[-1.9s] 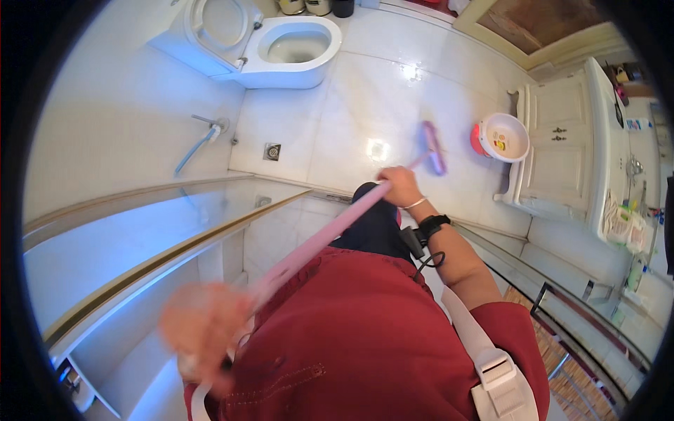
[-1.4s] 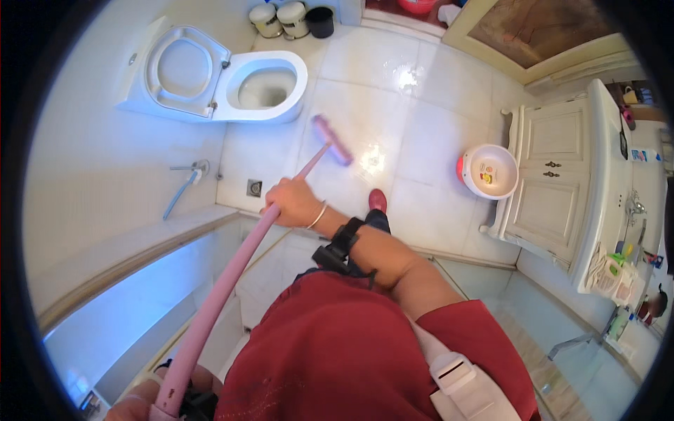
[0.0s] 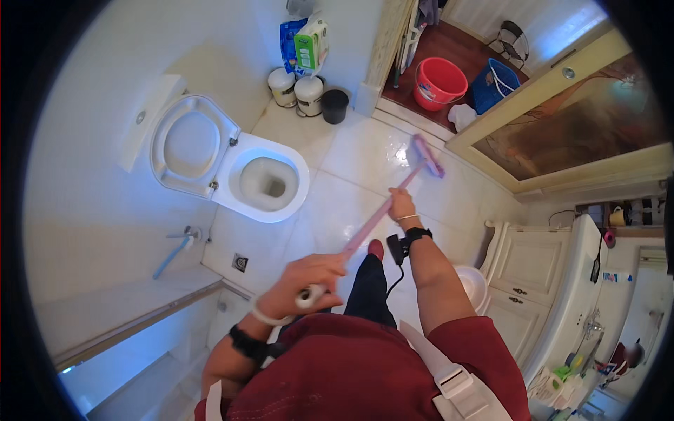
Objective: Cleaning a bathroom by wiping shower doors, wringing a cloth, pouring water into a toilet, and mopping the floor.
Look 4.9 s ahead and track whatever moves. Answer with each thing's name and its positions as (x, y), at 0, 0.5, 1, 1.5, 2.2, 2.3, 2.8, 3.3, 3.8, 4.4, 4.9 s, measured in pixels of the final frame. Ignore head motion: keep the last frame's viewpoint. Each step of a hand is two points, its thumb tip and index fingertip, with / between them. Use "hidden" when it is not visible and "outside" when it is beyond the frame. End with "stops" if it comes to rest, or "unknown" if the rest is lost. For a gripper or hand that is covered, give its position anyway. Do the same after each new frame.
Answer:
pink long-handled floor squeegee mop: (374, 222) (363, 198) (389, 202) (472, 208) (311, 252) (318, 245) (241, 325) (217, 349) (200, 343) (195, 341) (192, 356)
left hand: (341, 301)/(328, 290) outside outside (481, 235)/(477, 225) (258, 413)/(248, 405) (287, 358)/(274, 349) outside unknown
right hand: (387, 203)/(390, 191) (339, 213)/(342, 209) (347, 231)/(352, 225) (463, 204)/(466, 200) (316, 238)/(328, 233) (341, 215)/(347, 211) (270, 309)/(274, 303) (242, 341)/(246, 333) (223, 321)/(225, 316) (219, 314)/(218, 312) (222, 332)/(220, 329)

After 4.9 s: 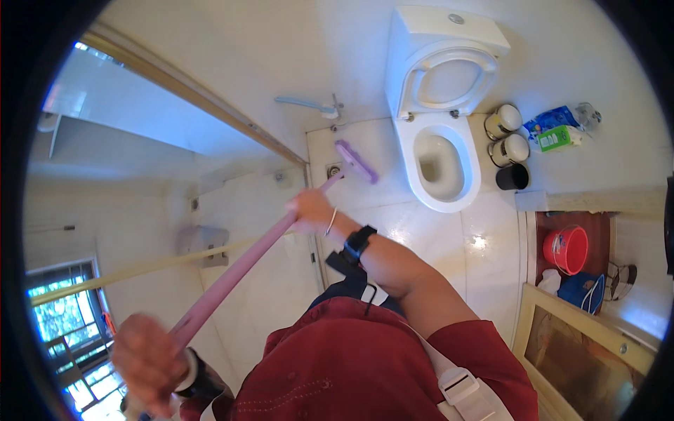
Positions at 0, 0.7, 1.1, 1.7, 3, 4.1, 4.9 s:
pink long-handled floor squeegee mop: (284, 223) (320, 247) (390, 195) (545, 356) (570, 377) (579, 308) (579, 308)
folded white tub draped with a purple towel: (613, 212) (613, 212) (613, 212) (613, 212) (613, 212) (608, 195) (610, 198)
left hand: (173, 407)/(165, 388) outside outside/(649, 155) (437, 209)/(437, 198) (598, 242)/(596, 239) (625, 191)/(624, 176) (625, 195)/(626, 183)
right hand: (302, 218)/(305, 214) (317, 234)/(321, 231) (436, 238)/(436, 234) (550, 342)/(552, 342) (579, 379)/(579, 383) (578, 332)/(577, 334) (577, 332)/(576, 334)

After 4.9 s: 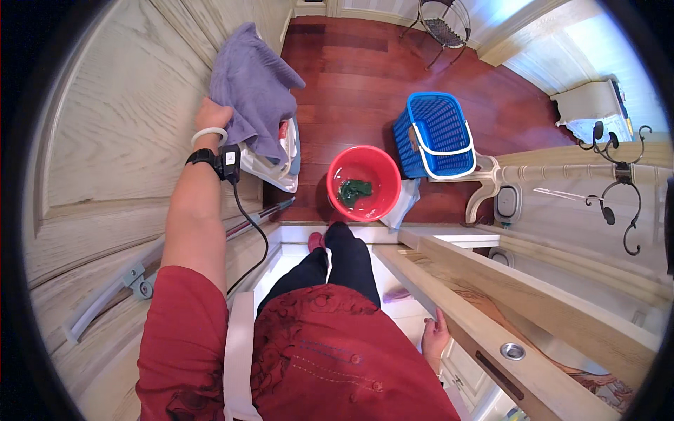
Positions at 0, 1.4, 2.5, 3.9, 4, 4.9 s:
folded white tub draped with a purple towel: (258, 103) (295, 257) outside outside outside outside
left hand: (227, 110)/(210, 101) (266, 330)/(243, 316) outside outside outside outside
right hand: (429, 321)/(437, 310) (438, 299)/(437, 280) outside outside outside outside

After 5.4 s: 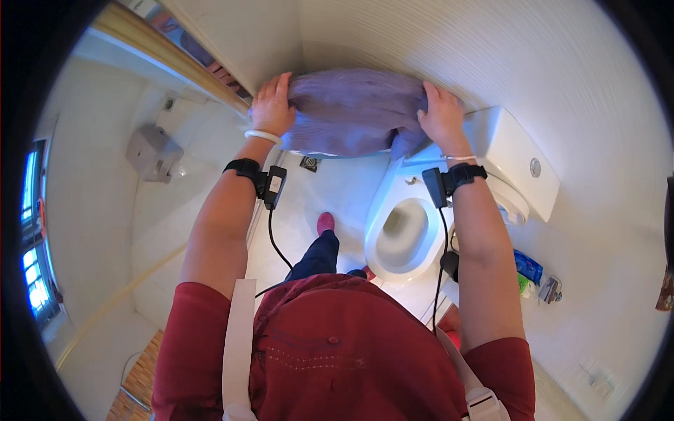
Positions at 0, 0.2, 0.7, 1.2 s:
folded white tub draped with a purple towel: (353, 114) (362, 114) (373, 140) (373, 140)
left hand: (290, 105)/(287, 73) (296, 106)/(289, 73) (404, 311)/(416, 307) (445, 398)/(450, 395)
right hand: (423, 111)/(427, 85) (423, 159)/(427, 137) (399, 326)/(396, 315) (434, 391)/(437, 385)

